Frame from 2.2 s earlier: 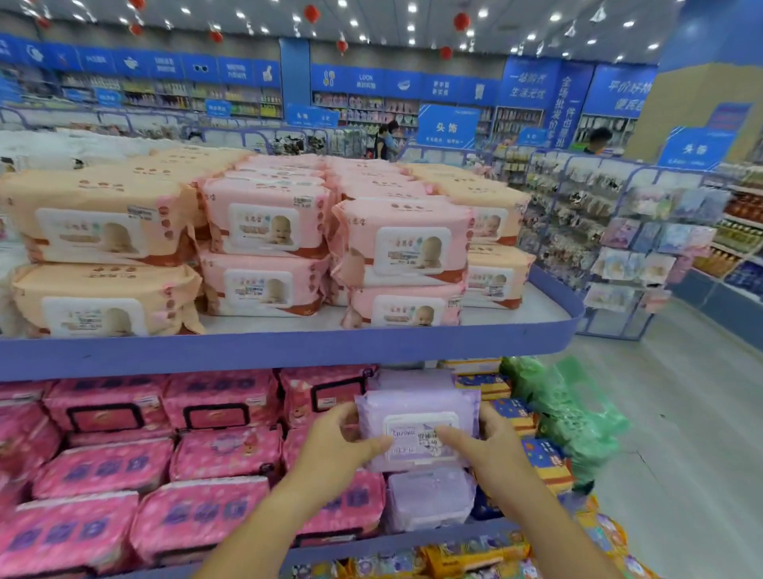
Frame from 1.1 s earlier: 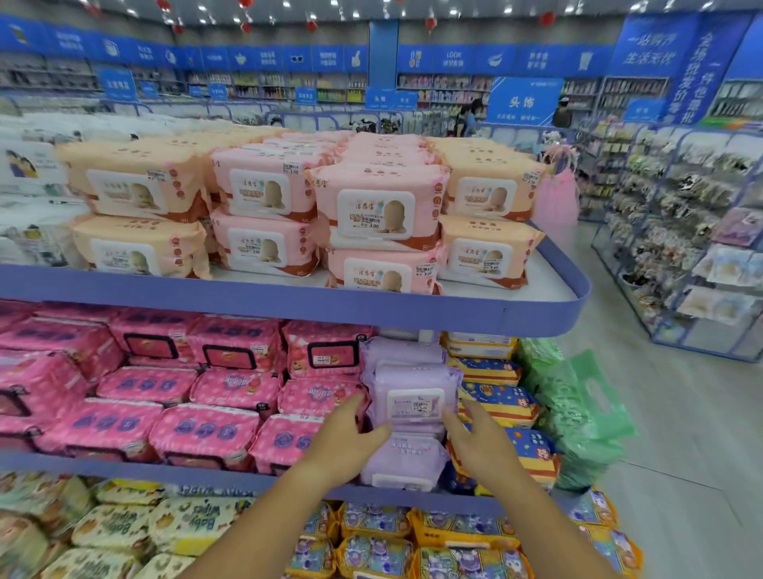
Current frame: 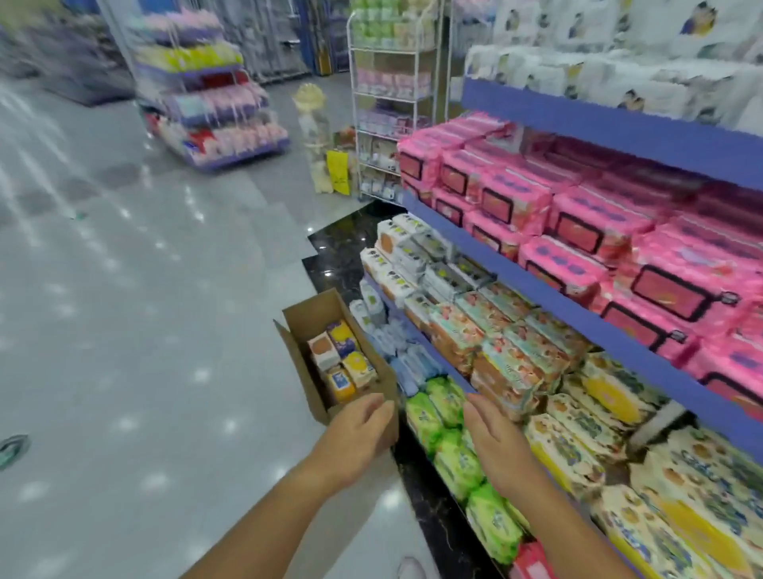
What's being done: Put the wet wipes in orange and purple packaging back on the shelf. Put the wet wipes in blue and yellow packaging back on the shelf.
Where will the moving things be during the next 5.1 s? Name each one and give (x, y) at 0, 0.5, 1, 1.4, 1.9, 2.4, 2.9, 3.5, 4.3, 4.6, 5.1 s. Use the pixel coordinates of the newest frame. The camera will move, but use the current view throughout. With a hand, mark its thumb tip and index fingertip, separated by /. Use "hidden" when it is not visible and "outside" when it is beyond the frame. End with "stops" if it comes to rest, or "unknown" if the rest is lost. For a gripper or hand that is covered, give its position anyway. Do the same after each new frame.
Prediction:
blue wipes pack with yellow lid: (342, 338) (342, 338) (342, 338) (342, 338) (341, 336) (342, 341) (345, 346) (342, 341) (336, 211) (355, 182) (399, 181)
cream Baby Wipes pack with yellow lid: (359, 368) (359, 368) (359, 368) (359, 368) (359, 367) (360, 374) (360, 380) (354, 375) (342, 241) (356, 220) (404, 241)
left hand: (391, 399)/(395, 394) (276, 299)/(277, 296) (290, 281)/(295, 287) (315, 297)/(314, 305) (340, 330)/(331, 330) (336, 337)/(330, 332) (340, 341)/(335, 339) (336, 336)/(340, 333) (318, 199)/(336, 201) (329, 172)/(344, 175) (367, 169)/(389, 167)
right hand: (464, 401)/(465, 387) (325, 304)/(333, 305) (331, 312)/(342, 318) (337, 327)/(345, 336) (354, 355)/(360, 373) (361, 368)/(362, 377) (358, 369)/(368, 379) (351, 363)/(361, 373) (312, 216)/(348, 245) (321, 200)/(358, 218) (351, 218)/(412, 246)

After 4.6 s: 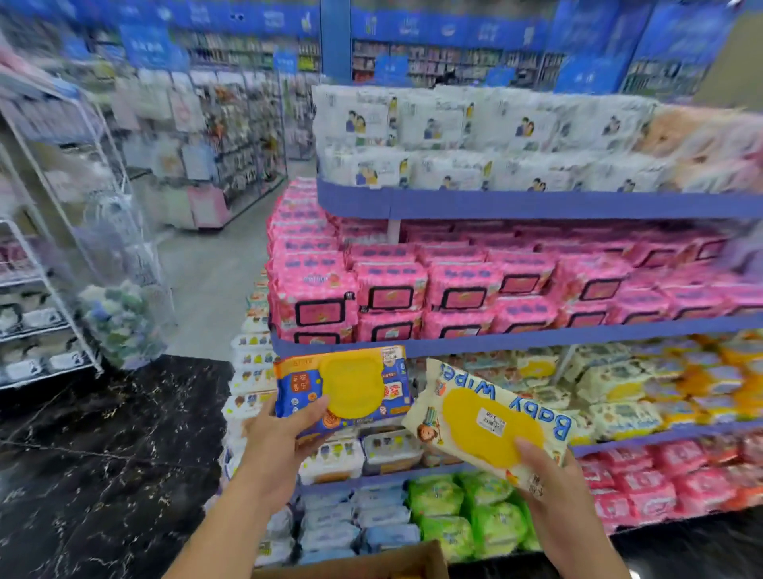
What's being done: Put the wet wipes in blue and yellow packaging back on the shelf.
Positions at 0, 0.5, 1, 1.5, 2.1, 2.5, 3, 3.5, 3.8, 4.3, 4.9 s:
blue wipes pack with yellow lid: (346, 384) (559, 337) outside outside outside outside outside outside outside outside outside
cream Baby Wipes pack with yellow lid: (491, 425) (759, 386) outside outside outside outside outside outside outside outside outside
left hand: (328, 407)/(318, 390) (555, 351)/(528, 330) outside/(758, 272) outside outside outside outside outside outside outside outside
right hand: (505, 449)/(510, 418) outside outside outside outside outside outside outside outside outside outside

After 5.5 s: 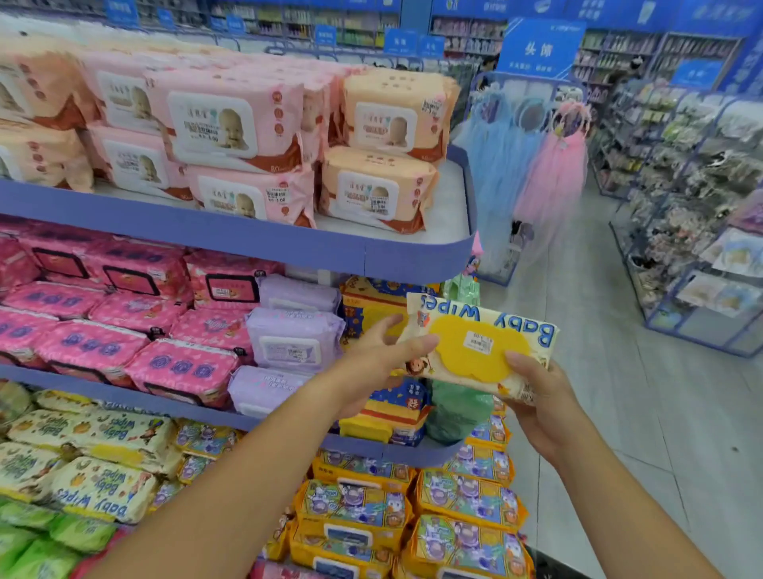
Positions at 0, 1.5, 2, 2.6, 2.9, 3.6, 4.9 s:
cream Baby Wipes pack with yellow lid: (479, 345) outside outside outside outside outside (28, 399)
left hand: (434, 338)/(417, 319) outside outside outside outside outside outside
right hand: (490, 361)/(488, 342) outside outside outside outside outside (22, 418)/(52, 387)

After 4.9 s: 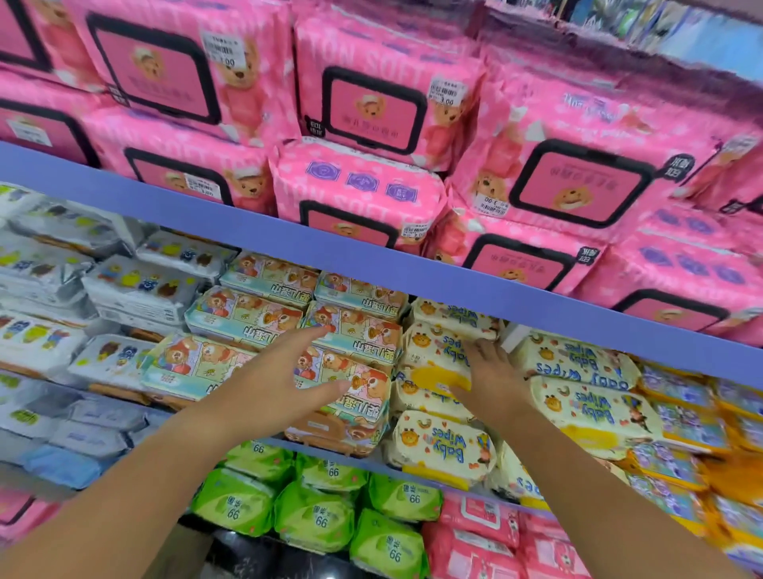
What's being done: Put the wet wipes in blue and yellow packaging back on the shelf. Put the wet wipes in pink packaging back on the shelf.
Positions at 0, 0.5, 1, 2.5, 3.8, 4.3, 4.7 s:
cream Baby Wipes pack with yellow lid: (439, 356) (455, 357) stops
left hand: (347, 382)/(333, 322) (282, 330)/(287, 314) unknown
right hand: (450, 382)/(464, 340) (460, 414)/(472, 378) unknown

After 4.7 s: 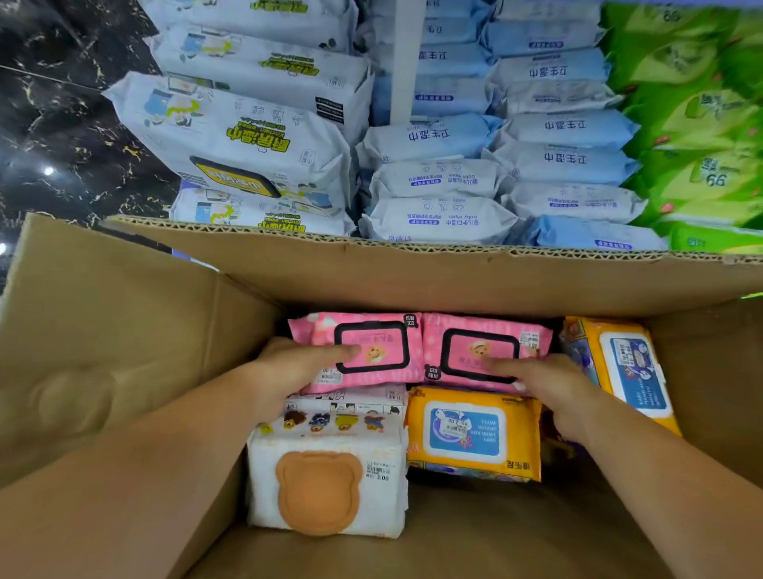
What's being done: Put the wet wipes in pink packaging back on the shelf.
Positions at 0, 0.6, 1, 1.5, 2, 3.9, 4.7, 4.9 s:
pink wipes pack with black-rimmed lid: (361, 349) (344, 350) (332, 417) hidden hidden hidden hidden hidden
pink wipes pack with black-rimmed lid: (486, 353) (472, 348) (696, 361) hidden hidden hidden hidden hidden
left hand: (376, 344)/(324, 345) (357, 364)/(341, 344) (326, 460)/(318, 373) unknown
right hand: (478, 368)/(496, 360) (474, 375)/(505, 353) outside unknown

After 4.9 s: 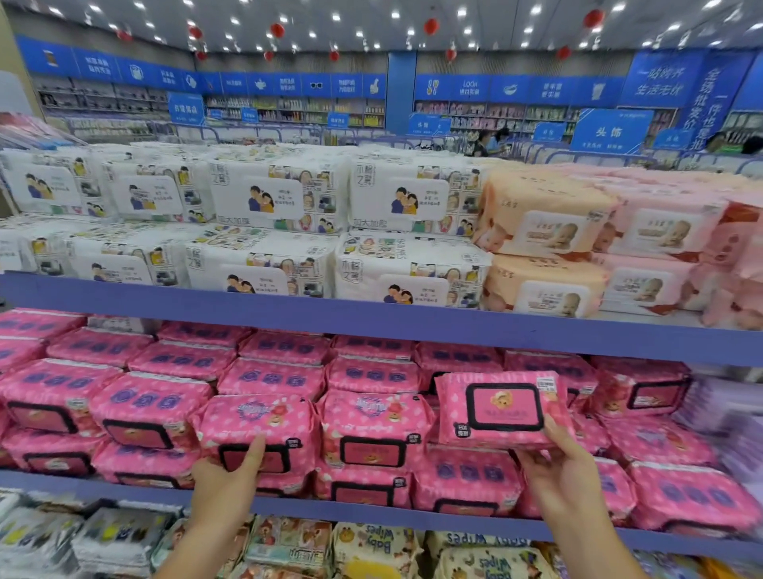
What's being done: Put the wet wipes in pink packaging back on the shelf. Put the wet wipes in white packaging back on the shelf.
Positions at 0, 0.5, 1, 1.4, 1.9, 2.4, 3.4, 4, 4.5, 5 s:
pink wipes pack with black-rimmed lid: (503, 408) (521, 403) (501, 391) (482, 401) (484, 399) (489, 412) hidden hidden hidden hidden
left hand: (266, 442)/(226, 485) (487, 401)/(450, 363) (485, 399)/(441, 361) (451, 416)/(432, 386) (447, 410)/(442, 371) (392, 484)/(371, 433) outside outside outside outside
right hand: (540, 419)/(534, 409) (557, 415)/(555, 406) (523, 419)/(531, 395) (497, 433)/(507, 416) (504, 425)/(521, 423) (509, 455)/(502, 423) outside outside outside outside

